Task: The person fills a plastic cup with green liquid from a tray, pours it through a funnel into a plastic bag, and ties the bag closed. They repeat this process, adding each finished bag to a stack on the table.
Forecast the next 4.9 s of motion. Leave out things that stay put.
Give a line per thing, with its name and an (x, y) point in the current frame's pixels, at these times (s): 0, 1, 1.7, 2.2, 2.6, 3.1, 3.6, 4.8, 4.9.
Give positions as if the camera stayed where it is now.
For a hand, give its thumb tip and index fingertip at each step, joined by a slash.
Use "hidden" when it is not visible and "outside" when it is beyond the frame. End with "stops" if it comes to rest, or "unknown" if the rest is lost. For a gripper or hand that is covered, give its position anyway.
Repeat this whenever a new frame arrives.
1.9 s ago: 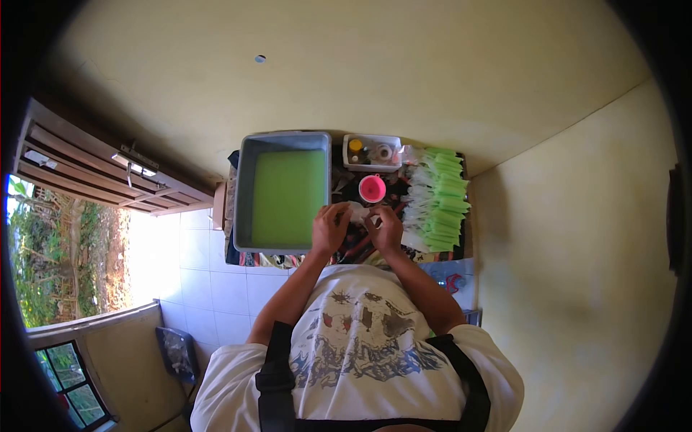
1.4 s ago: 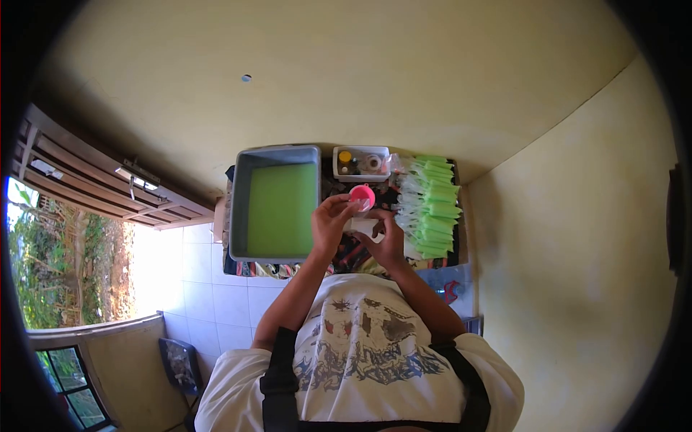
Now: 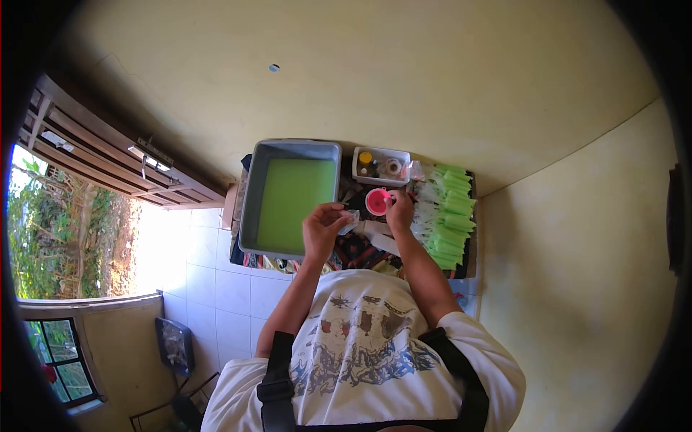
pink plastic funnel: (377, 202) (389, 196) (389, 210) (382, 212) (320, 216) (264, 216) (247, 212) (379, 189) (389, 193)
translucent plastic cup: hidden (380, 215) hidden hidden (377, 205) (314, 182) hidden (431, 174) (434, 181)
narrow clear plastic bag: (348, 221) (364, 221) (374, 233) (359, 236) (347, 238) (287, 234) (267, 230) (386, 223) (392, 225)
left hand: (348, 217)/(341, 208) (360, 216)/(357, 208) (379, 227)/(370, 212) (378, 227)/(375, 211) (329, 230)/(307, 214) (274, 230)/(248, 214) (255, 225)/(229, 208) (376, 206)/(366, 173) (386, 209)/(376, 176)
right hand: (384, 199)/(391, 192) (401, 186)/(401, 183) (403, 199)/(404, 196) (398, 204)/(400, 202) (376, 219)/(393, 189) (313, 195)/(316, 163) (299, 214)/(288, 208) (424, 193)/(453, 156) (431, 202)/(456, 162)

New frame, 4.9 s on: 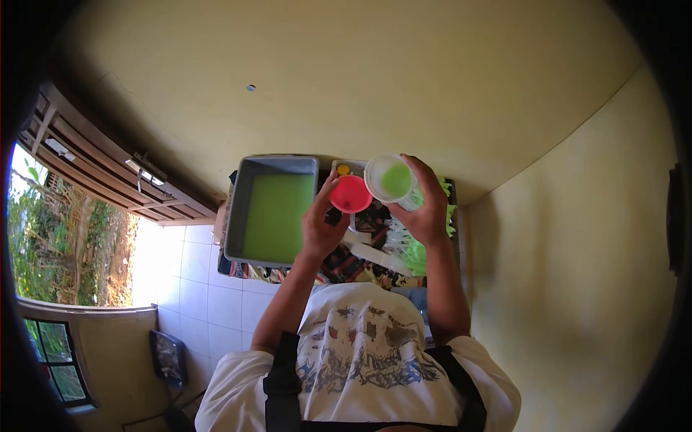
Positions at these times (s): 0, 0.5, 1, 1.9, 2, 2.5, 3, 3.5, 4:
pink plastic funnel: (350, 194) (352, 194) (341, 189) (327, 185) (326, 184) (321, 190) (331, 200) (360, 203) hidden
translucent plastic cup: (390, 179) (375, 179) (359, 170) (340, 164) (342, 159) (356, 209) (350, 213) (350, 213) hidden
narrow clear plastic bag: (355, 225) (356, 223) (344, 222) (328, 212) (327, 212) (322, 216) (328, 226) (335, 224) (336, 222)
left hand: (349, 210)/(336, 178) (352, 210)/(340, 178) (341, 203)/(329, 171) (325, 199)/(314, 167) (324, 199)/(312, 167) (320, 207)/(301, 175) (328, 218)/(310, 185) (335, 213)/(326, 193) (336, 208)/(329, 192)
right hand: (387, 199)/(405, 158) (383, 198)/(378, 159) (370, 188)/(358, 151) (357, 178)/(337, 142) (353, 180)/(350, 134) (352, 220)/(365, 194) (334, 224)/(351, 177) (358, 216)/(365, 187) (335, 216)/(334, 204)

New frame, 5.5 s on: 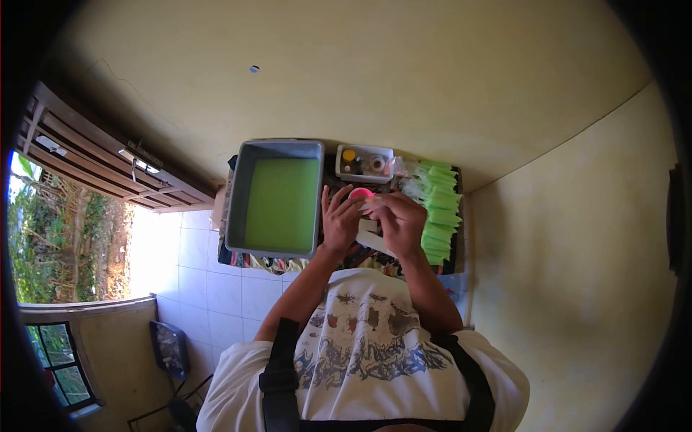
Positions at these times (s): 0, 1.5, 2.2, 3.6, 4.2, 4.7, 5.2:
narrow clear plastic bag: (364, 207) (386, 203) (372, 219) (387, 222) (377, 219) (377, 235) (384, 238)
left hand: (361, 211)/(364, 200) (373, 209)/(369, 216) (360, 204)/(370, 208) (385, 212)/(379, 213) (376, 209)/(372, 213) (379, 225)/(379, 218) (378, 226)/(373, 218)
right hand: (377, 201)/(371, 197) (400, 204)/(399, 203) (382, 236)/(379, 234) (386, 200)/(387, 193) (391, 214)/(389, 211) (381, 215)/(381, 212) (377, 224)/(376, 216)

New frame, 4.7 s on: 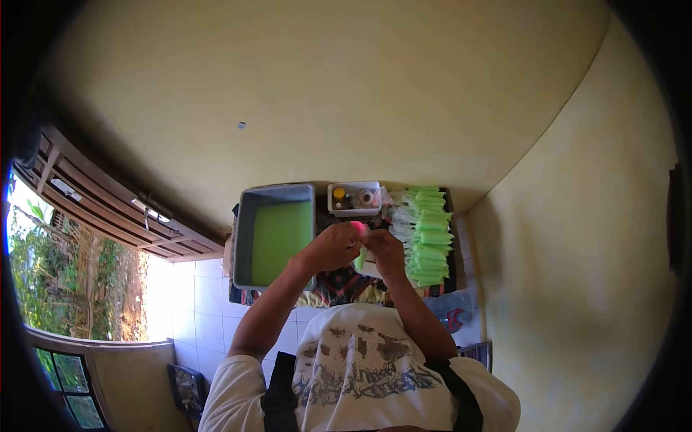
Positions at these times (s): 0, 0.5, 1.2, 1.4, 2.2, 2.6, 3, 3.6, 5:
narrow clear plastic bag: (360, 257) (368, 259) (361, 248) (366, 253) (359, 241) (356, 249) (359, 240) (347, 247) (338, 231)
left hand: (359, 247)/(359, 241) (359, 249)/(355, 242) (359, 240)/(358, 234) (359, 241)/(358, 234) (356, 236)/(360, 240) (357, 239)/(359, 240) (356, 238)/(354, 234) (344, 239)/(349, 238) (338, 232)/(337, 224)
right hand: (362, 239)/(363, 237) (361, 248)/(360, 241) (363, 240)/(365, 235) (366, 239)/(369, 233) (365, 244)/(366, 235) (360, 244)/(362, 235) (361, 241)/(361, 234) (350, 241)/(353, 229) (341, 221)/(347, 216)

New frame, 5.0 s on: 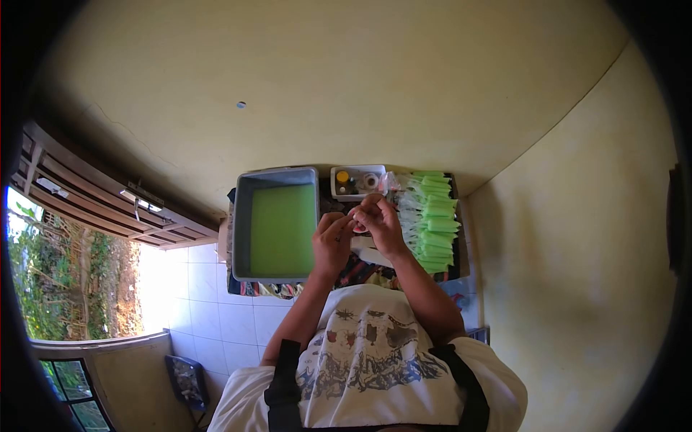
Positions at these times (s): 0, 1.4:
narrow clear plastic bag: (354, 224) (380, 257)
left hand: (353, 224)/(352, 216) (372, 245)/(373, 243)
right hand: (357, 213)/(363, 207) (372, 236)/(372, 232)

